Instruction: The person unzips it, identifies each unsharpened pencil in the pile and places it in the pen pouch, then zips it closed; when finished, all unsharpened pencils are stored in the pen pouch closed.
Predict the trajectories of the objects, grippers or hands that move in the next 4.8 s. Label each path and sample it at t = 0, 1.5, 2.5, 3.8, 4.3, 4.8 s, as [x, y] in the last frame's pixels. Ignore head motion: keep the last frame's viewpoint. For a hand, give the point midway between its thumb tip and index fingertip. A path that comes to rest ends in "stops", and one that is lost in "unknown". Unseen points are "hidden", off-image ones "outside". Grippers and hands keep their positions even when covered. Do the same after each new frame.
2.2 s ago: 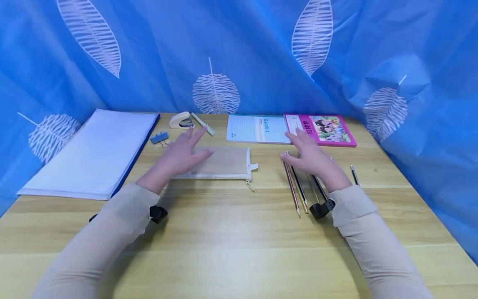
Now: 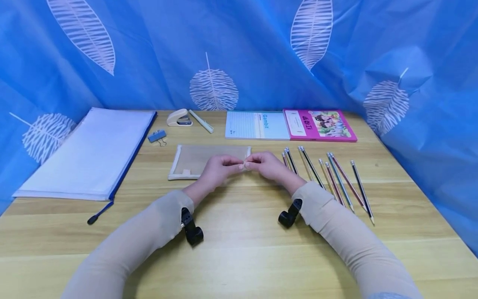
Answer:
translucent mesh pen pouch: [209, 161] [212, 158] [214, 160] [217, 163] [217, 167] [215, 167]
left hand: [243, 166] [203, 171] [156, 174] [209, 173] [205, 172] [205, 171]
right hand: [243, 166] [245, 168] [250, 168] [250, 169] [281, 151] [337, 166]

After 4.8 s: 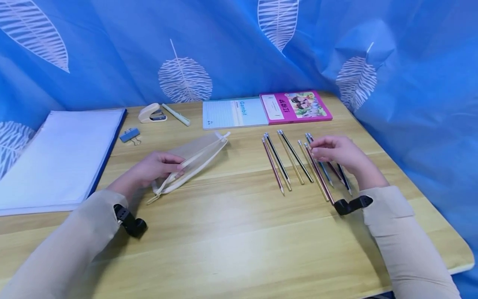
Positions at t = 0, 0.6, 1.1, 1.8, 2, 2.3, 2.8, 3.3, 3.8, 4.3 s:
translucent mesh pen pouch: [192, 160] [191, 160] [196, 160] [208, 163] [210, 164] [210, 167] [206, 167] [209, 169] [204, 166] [201, 166]
red unsharpened pencil: [319, 174] [319, 174] [321, 171] [260, 170] [240, 174] [230, 172] [224, 171] [223, 168] [215, 155] [213, 157]
left hand: [182, 166] [181, 166] [187, 164] [205, 167] [211, 168] [217, 171] [221, 175] [222, 171] [209, 166] [207, 165]
right hand: [314, 147] [313, 161] [315, 160] [263, 155] [242, 162] [232, 160] [226, 158] [225, 160] [282, 147] [309, 159]

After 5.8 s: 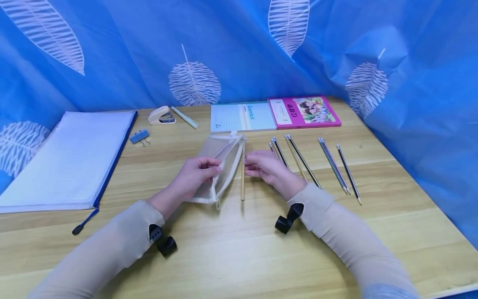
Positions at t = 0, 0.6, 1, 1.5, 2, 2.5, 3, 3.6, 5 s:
yellow unsharpened pencil: [243, 169] [229, 179] [231, 175] [224, 177] [227, 181] [233, 173] [223, 177] [214, 178] [211, 179]
black unsharpened pencil: [305, 162] [305, 162] [305, 162] [305, 162] [305, 162] [305, 162] [305, 162] [305, 162] [288, 158]
right hand: [243, 161] [229, 160] [226, 162] [226, 168] [226, 186] [230, 177] [232, 170] [305, 155] [289, 158]

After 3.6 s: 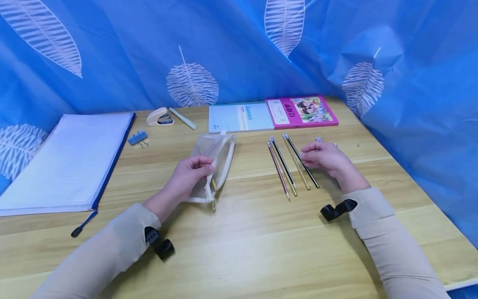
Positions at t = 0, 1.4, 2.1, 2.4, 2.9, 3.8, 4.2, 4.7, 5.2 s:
black unsharpened pencil: [302, 161] [286, 158] [235, 172] [227, 169] [213, 161] [201, 163] [201, 163] [201, 163] [209, 162]
yellow unsharpened pencil: [297, 163] [297, 163] [297, 163] [297, 163] [297, 163] [297, 163] [298, 163] [286, 155] [241, 170]
left hand: [213, 165] [210, 165] [221, 168] [226, 168] [221, 164] [208, 161] [208, 162] [210, 162] [217, 163]
right hand: [303, 154] [286, 157] [233, 168] [226, 165] [234, 164] [299, 159] [299, 162] [286, 156] [240, 170]

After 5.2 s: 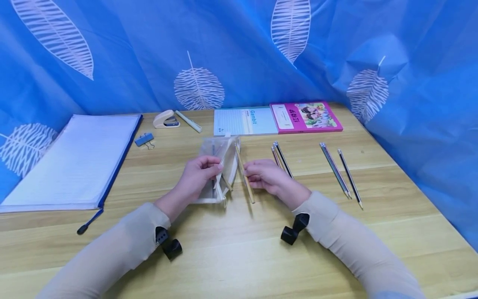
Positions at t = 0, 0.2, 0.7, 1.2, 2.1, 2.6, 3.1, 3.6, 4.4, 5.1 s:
yellow unsharpened pencil: [245, 173] [239, 174] [230, 175] [226, 175] hidden hidden hidden hidden hidden hidden
yellow unsharpened pencil: [280, 159] [280, 159] [280, 159] [280, 159] [280, 159] [280, 159] [286, 170] [278, 164] [238, 171] [231, 174]
left hand: [221, 165] [227, 166] [231, 166] [224, 164] [221, 163] [221, 164] [223, 164] [223, 164] [227, 165] [231, 165]
right hand: [244, 172] [235, 167] [231, 167] [256, 161] [290, 172] [287, 173] [289, 172] [282, 166] [239, 171] [232, 169]

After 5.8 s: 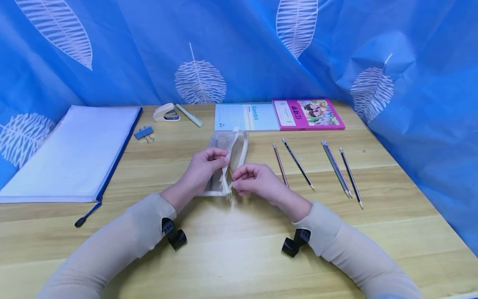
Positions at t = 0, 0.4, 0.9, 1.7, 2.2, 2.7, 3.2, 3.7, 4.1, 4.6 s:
translucent mesh pen pouch: [223, 163] [223, 162] [222, 163] [239, 149] [250, 155] [246, 153] [246, 152] [243, 154] [238, 154] [236, 158]
left hand: [228, 157] [228, 156] [226, 161] [223, 171] [221, 164] [217, 162] [215, 160] [214, 161] [208, 160] [195, 160]
right hand: [233, 183] [229, 196] [229, 188] [221, 164] [223, 156] [214, 156] [213, 158] [234, 144] [255, 132] [286, 127]

